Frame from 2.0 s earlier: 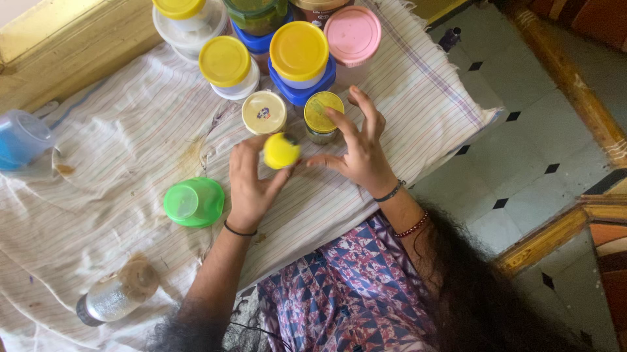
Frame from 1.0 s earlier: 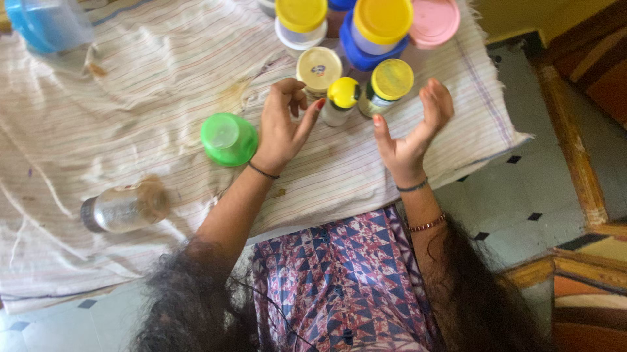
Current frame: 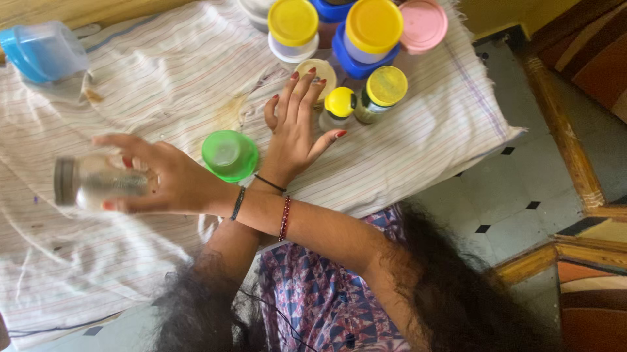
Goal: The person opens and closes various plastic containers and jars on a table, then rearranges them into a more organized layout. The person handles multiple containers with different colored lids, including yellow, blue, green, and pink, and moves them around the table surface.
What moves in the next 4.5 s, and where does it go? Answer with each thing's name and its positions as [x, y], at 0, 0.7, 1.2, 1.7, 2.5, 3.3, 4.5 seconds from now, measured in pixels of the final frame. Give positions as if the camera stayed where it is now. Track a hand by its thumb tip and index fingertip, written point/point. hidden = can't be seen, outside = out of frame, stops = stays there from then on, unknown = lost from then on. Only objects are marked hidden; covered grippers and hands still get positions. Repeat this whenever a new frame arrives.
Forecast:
glass jar with dark lid: [103, 183] [430, 91] [430, 94] [433, 84] [427, 90] stops
clear container with light blue lid: [44, 52] [44, 52] [44, 52] [44, 52] [88, 8] outside [220, 2]
left hand: [343, 132]/[318, 82] [347, 140]/[327, 84] [351, 144]/[319, 82] [135, 50]/[28, 29] [114, 63]/[45, 4] [226, 40]/[230, 13] [246, 27]/outside
right hand: [115, 215]/[97, 147] [407, 108]/[461, 75] [401, 113]/[459, 75] [405, 112]/[472, 68] [462, 100]/[472, 73] [458, 100]/[458, 80] [459, 98]/[457, 82]

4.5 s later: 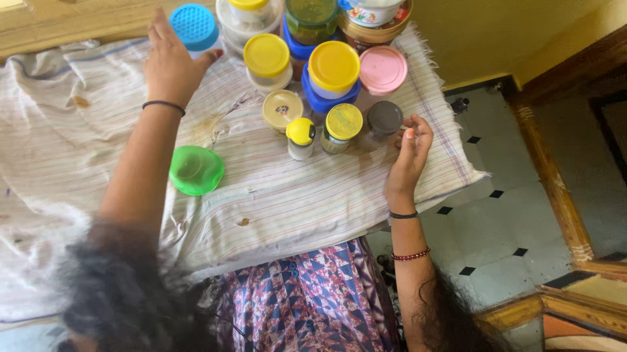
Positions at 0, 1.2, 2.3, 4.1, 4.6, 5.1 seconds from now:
small shaker with yellow cap: [301, 138] [301, 138] [301, 138] hidden [221, 170] [220, 162]
green-labelled jar with yellow lid: [342, 127] [342, 127] [342, 127] [273, 166] [289, 152] [289, 152]
glass jar with dark lid: [383, 123] [383, 123] [383, 123] [249, 138] [278, 151] [296, 161]
bright green plastic container: [196, 170] [191, 68] [231, 67] stops
brown ice cream tub: [374, 27] [374, 27] [374, 27] [231, 40] [225, 45] [246, 61]
container with pink lid: [382, 69] [382, 69] [382, 69] [241, 88] [257, 103] [280, 111]
round container with large yellow lid: [333, 68] [333, 68] [333, 68] [224, 98] [245, 107] [270, 88]
square container with blue lid: [330, 99] [330, 99] [330, 99] [237, 120] [256, 124] [267, 112]
white printed tub with clear lid: [373, 11] [373, 11] [373, 11] hidden [173, 29] [218, 31]
left hand: [221, 54]/[161, 13] [193, 87]/[159, 51] [221, 148]/[189, 115] unknown
right hand: [411, 132]/[413, 117] [409, 132]/[416, 119] [411, 128]/[417, 115] outside outside [268, 8]/[257, 1]

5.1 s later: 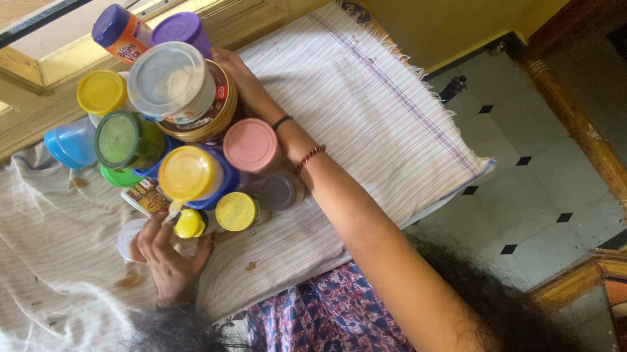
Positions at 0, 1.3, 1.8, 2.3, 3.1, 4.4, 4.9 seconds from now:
small shaker with yellow cap: [191, 224] [137, 249] [137, 265] [132, 266] [121, 267] [148, 267] [148, 267]
glass jar with dark lid: [280, 191] [236, 257] stops
tall purple tumbler: [183, 35] [195, 91] [195, 91] [195, 91] [195, 91] [195, 91] [188, 81]
brown ice cream tub: [204, 106] [180, 152] stops
container with pink lid: [251, 146] [230, 187] stops
white printed tub with clear lid: [171, 82] [120, 216] stops
white striped tablecloth: [284, 230] [298, 183] [314, 175] [330, 166] [301, 171] [267, 206] [267, 206]
left hand: [210, 234]/[170, 223] [149, 253]/[123, 244] [131, 264]/[119, 260] [118, 262]/[118, 264] [135, 261]/[111, 250] [146, 257]/[124, 247] [132, 270]/[115, 252]
right hand: [211, 47]/[202, 41] [343, 6]/[345, 2] unknown

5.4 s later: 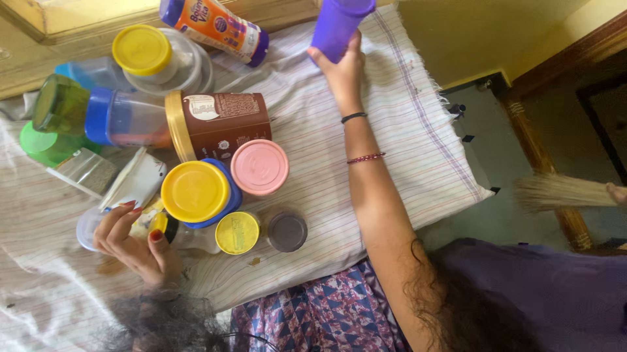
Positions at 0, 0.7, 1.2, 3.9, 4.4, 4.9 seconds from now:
tall purple tumbler: [339, 23] [315, 17] [325, 13] stops
orange Bournvita jar: [216, 26] [216, 26] [216, 26] [341, 39] stops
left hand: [152, 235]/[137, 213] [151, 231]/[133, 209] [158, 232]/[139, 211] [129, 220]/[107, 199] unknown
right hand: [309, 50]/[342, 24] [308, 48]/[330, 32] [259, 68]/[276, 22] [321, 83]/[357, 46] [322, 93]/[360, 52] [319, 88]/[353, 55]

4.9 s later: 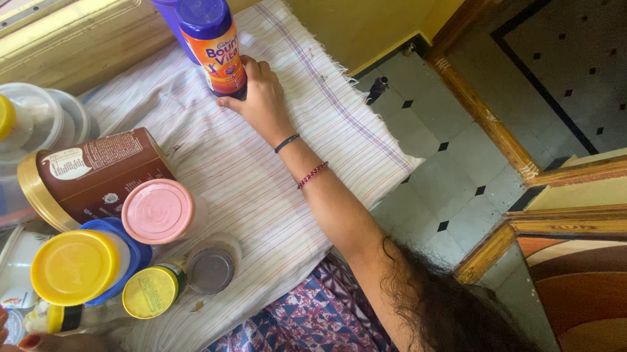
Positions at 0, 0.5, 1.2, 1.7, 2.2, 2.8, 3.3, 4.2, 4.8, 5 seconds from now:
small shaker with yellow cap: [76, 318] [76, 318] [76, 318] [119, 321] [121, 316] [113, 315] stops
orange Bournvita jar: [216, 51] [216, 49] [215, 51] [216, 71] [173, 71] stops
brown ice cream tub: [96, 177] [96, 177] [96, 177] [96, 177] [96, 177] [110, 171] [107, 163] [112, 137] [151, 112] [142, 115]
left hand: [33, 329]/[7, 308] [34, 335]/[10, 318] [31, 338]/[15, 313] [51, 311]/[18, 305] [111, 294]/[72, 290] [77, 300]/[68, 296] [70, 303]/[60, 297] [64, 306]/[56, 300] stops
right hand: [218, 103]/[240, 58] [225, 96]/[242, 54] [224, 95]/[242, 55] [221, 99]/[249, 47] [186, 120]/[192, 80] [173, 157]/[160, 125] [175, 147]/[154, 115] [179, 143]/[169, 96] [203, 119]/[180, 70] [199, 108]/[173, 60]

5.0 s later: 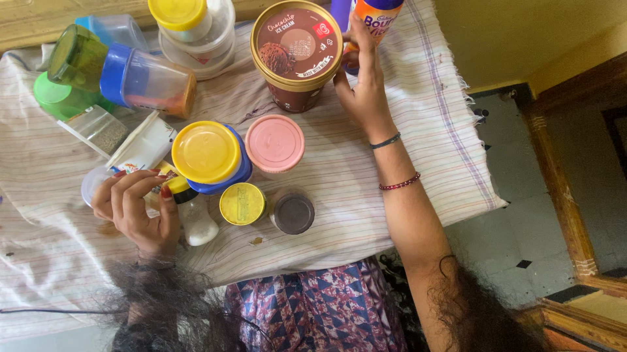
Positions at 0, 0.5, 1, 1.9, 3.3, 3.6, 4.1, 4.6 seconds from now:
brown ice cream tub: [297, 55] [294, 55] [295, 52] [314, 32] [304, 17] stops
right hand: [336, 70]/[352, 19] [326, 82]/[328, 38] [306, 92]/[328, 38] [317, 79]/[345, 45] [307, 94]/[310, 62] [310, 90]/[317, 58] [294, 97]/[305, 49] [298, 94]/[302, 69]

